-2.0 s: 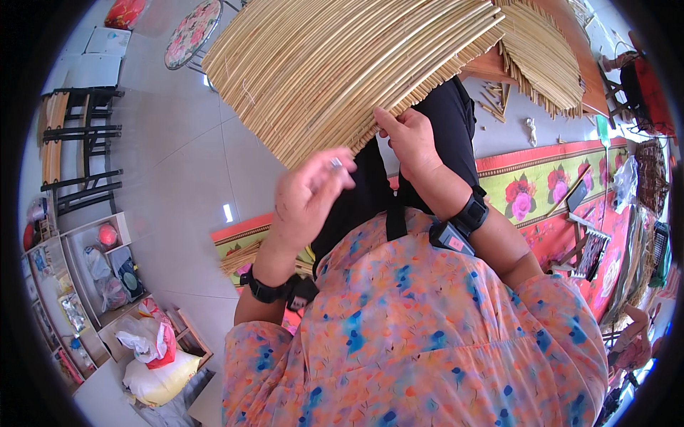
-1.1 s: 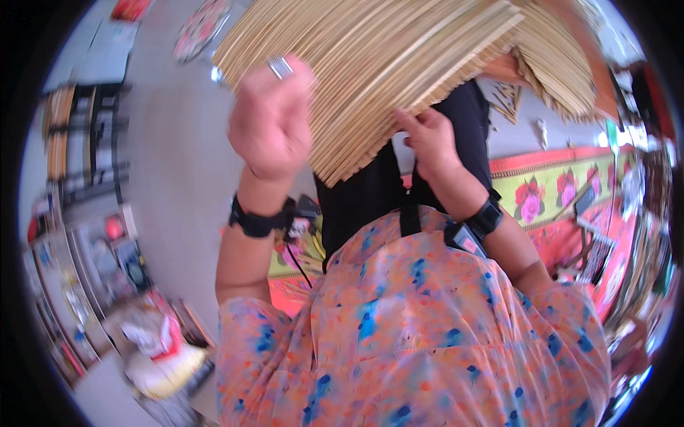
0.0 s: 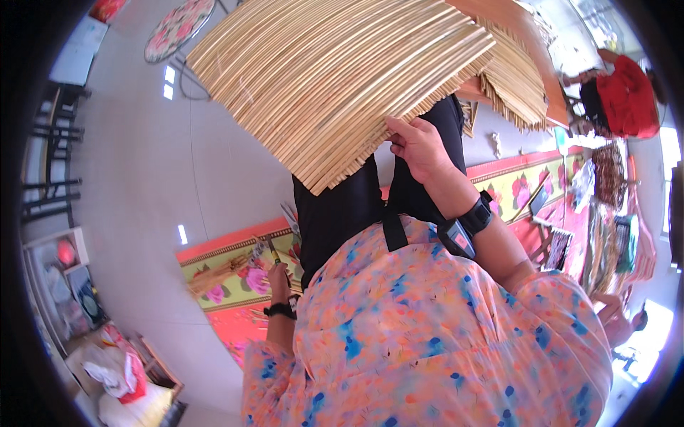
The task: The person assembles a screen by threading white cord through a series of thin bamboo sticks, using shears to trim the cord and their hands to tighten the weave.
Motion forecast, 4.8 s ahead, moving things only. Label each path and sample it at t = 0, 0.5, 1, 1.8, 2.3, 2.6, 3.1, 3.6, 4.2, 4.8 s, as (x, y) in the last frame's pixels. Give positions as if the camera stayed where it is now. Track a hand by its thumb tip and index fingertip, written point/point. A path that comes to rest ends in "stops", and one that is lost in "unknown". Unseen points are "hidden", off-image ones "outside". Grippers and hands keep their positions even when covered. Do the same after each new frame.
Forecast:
large rectangular bamboo stick panel: (337, 75) (339, 75) (340, 69) (341, 62) (337, 66) (336, 73) (333, 73) (342, 62) stops
pliers with yellow-green handles: (275, 254) (282, 185) (334, 162) (332, 167) (303, 153) (239, 191) (270, 264) (282, 255) stops
white cord with needle: hidden hidden hidden (356, 151) (354, 131) (344, 125) (344, 125) (344, 125) (334, 117) (361, 107)
left hand: (285, 264)/(285, 266) (276, 226)/(273, 200) (309, 202)/(314, 176) (300, 207)/(307, 189) (291, 201)/(294, 172) (249, 224)/(246, 192) (285, 277)/(275, 276) (237, 189)/(234, 181) (311, 116)/(312, 112) (334, 103)/(341, 97)
right hand: (386, 117)/(384, 122) (379, 118)/(376, 126) (372, 121)/(370, 131) (369, 122)/(366, 129) (371, 118)/(369, 124) (375, 118)/(372, 123) (380, 117)/(379, 127) (405, 135)/(394, 141) (426, 122)/(413, 127) (376, 105)/(373, 83)

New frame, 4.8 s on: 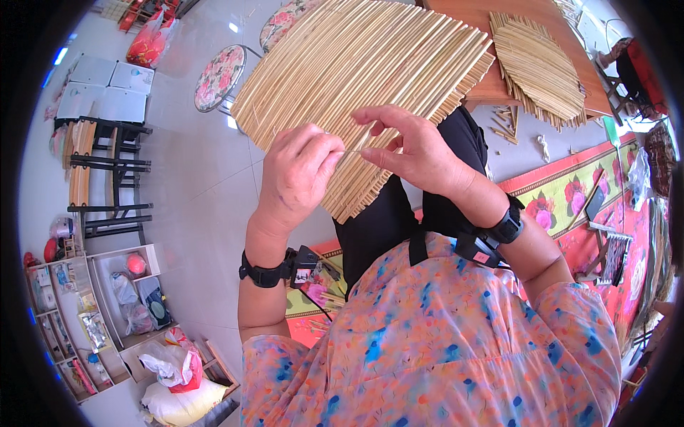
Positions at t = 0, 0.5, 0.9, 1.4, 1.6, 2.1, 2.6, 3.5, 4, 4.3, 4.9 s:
large rectangular bamboo stick panel: (358, 88) (358, 88) (358, 88) (358, 99) (356, 105) (359, 102) (361, 99) (360, 97) (360, 103) (362, 100) (321, 55)
white cord with needle: (351, 151) (373, 134) (362, 142) (378, 148) (296, 122) (343, 132) (378, 160) (406, 144) (389, 137) (386, 135) (351, 30)
left hand: (331, 149)/(332, 145) (339, 122)/(343, 121) (351, 129)/(350, 127) (352, 121)/(358, 120) (176, 87)/(172, 88) (375, 162)/(375, 152) (374, 153)/(375, 160) (409, 117)/(408, 124) (372, 104)/(374, 111) (358, 109)/(360, 116) outside
right hand: (367, 144)/(363, 124) (391, 149)/(388, 147) (415, 155)/(412, 157) (389, 147)/(387, 156) (389, 147)/(392, 157) (391, 150)/(393, 161) (396, 145)/(394, 161) (388, 148)/(395, 160) (390, 151)/(392, 159) (406, 134)/(394, 144) (362, 34)/(354, 71)

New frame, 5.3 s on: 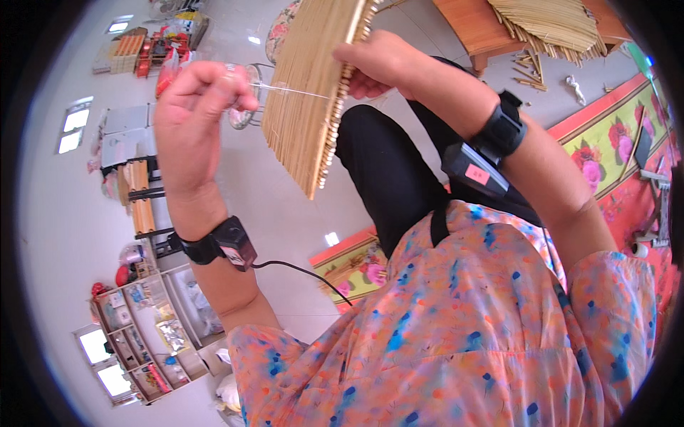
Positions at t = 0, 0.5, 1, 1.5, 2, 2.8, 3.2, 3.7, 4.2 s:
large rectangular bamboo stick panel: (312, 69) (359, 82) (357, 89) (358, 97) (353, 89) (363, 73) (359, 54) (447, 5) (432, 80)
white cord with needle: (273, 88) (370, 122) (372, 130) (338, 130) (328, 158) (394, 113) (371, 110) (477, 97) (453, 135)
left hand: (225, 78)/(233, 78) (356, 106)/(359, 110) (365, 109)/(367, 112) (295, 123)/(299, 120) (302, 136)/(303, 133) (380, 118)/(377, 115) (360, 114)/(358, 115) (434, 105)/(434, 104) (442, 145)/(448, 147)
right hand: (336, 53)/(347, 78) (402, 106)/(406, 116) (399, 131)/(407, 135) (389, 153)/(396, 144) (386, 138)/(388, 126) (395, 125)/(396, 112) (401, 115)/(397, 105) (521, 112)/(522, 86) (477, 122)/(482, 119)

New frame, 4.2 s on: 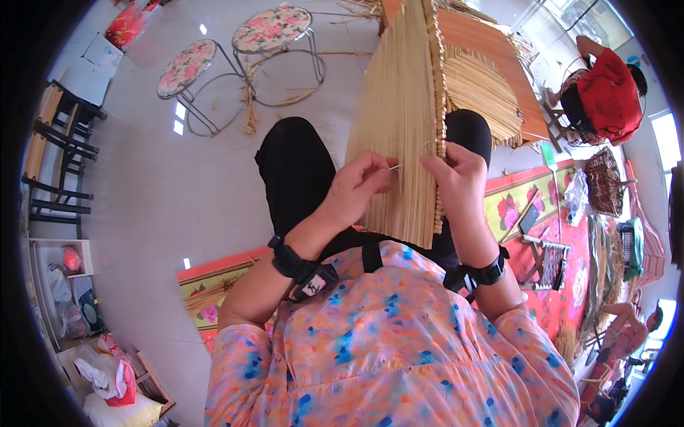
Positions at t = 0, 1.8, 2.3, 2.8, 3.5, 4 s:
large rectangular bamboo stick panel: (404, 117) (376, 126) (368, 118) (360, 125) stops
white cord with needle: (398, 165) hidden hidden (309, 185) (378, 151) (379, 149)
right hand: (427, 158)/(428, 158) (394, 165)/(396, 150) (388, 166)/(390, 150) (389, 168)/(391, 146) (399, 171)/(403, 151) (399, 169)/(402, 145)

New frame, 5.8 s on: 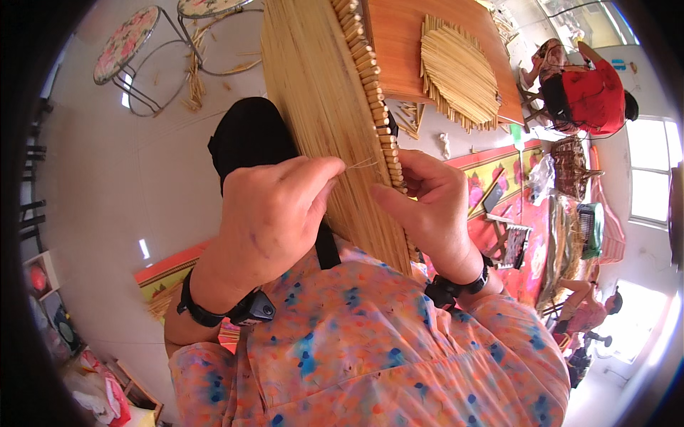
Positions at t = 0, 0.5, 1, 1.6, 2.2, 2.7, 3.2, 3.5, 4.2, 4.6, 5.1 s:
large rectangular bamboo stick panel: (333, 112) (324, 87) (323, 77) (312, 76) (320, 71) (319, 62) (309, 51) (293, 66) (249, 73) (269, 85) (278, 87)
white cord with needle: (360, 164) (300, 173) (270, 185) (275, 190) (270, 183) (298, 185) (287, 183) (283, 182) (276, 181) stops
left hand: (322, 177)/(336, 164) (278, 181)/(298, 162) (259, 191)/(267, 176) (266, 182)/(273, 172) (260, 184)/(263, 178) (289, 159)/(280, 147) (291, 41)/(273, 37) (206, 98)/(212, 43) (240, 155)/(238, 135) (259, 151)/(261, 135) (271, 177)/(276, 170)
right hand: (373, 188)/(375, 152) (352, 204)/(349, 150) (353, 220)/(336, 152) (344, 236)/(328, 152) (347, 222)/(332, 147) (346, 251)/(333, 141) (325, 234)/(317, 148) (310, 280)/(287, 192) (358, 174)/(353, 152) (324, 158)/(316, 158) (320, 142)/(308, 162)

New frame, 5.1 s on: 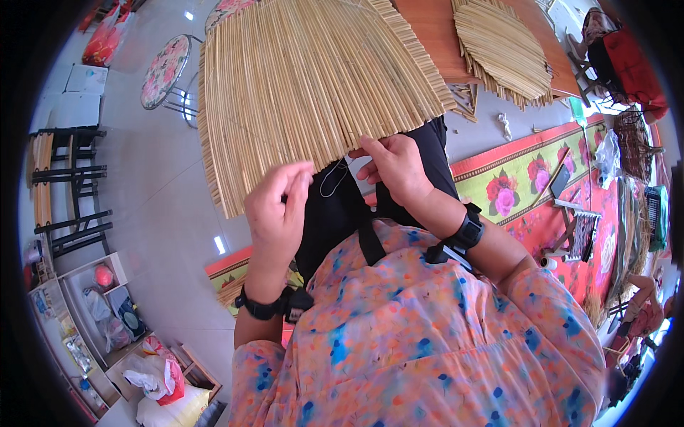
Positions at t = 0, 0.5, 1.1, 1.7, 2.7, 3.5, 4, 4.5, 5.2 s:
large rectangular bamboo stick panel: (312, 91) (321, 84) (314, 92) (317, 90) (317, 90) (314, 91) (315, 92) (317, 90) outside
white cord with needle: (333, 178) (339, 155) (348, 120) (285, 109) (311, 109) (348, 143) (359, 135) (338, 121) hidden
left hand: (312, 176)/(317, 168) (360, 132)/(355, 132) (329, 99)/(330, 104) (208, 69)/(206, 73) (272, 85)/(270, 68) (342, 137)/(346, 144) (353, 129)/(358, 133) (330, 173)/(327, 170) outside
right hand: (361, 137)/(354, 157) (361, 136)/(355, 160) (367, 136)/(359, 160) (366, 133)/(362, 156) (361, 144)/(357, 160) (355, 149)/(359, 164) (360, 149)/(364, 163) (386, 128)/(372, 130) (341, 101)/(320, 89)

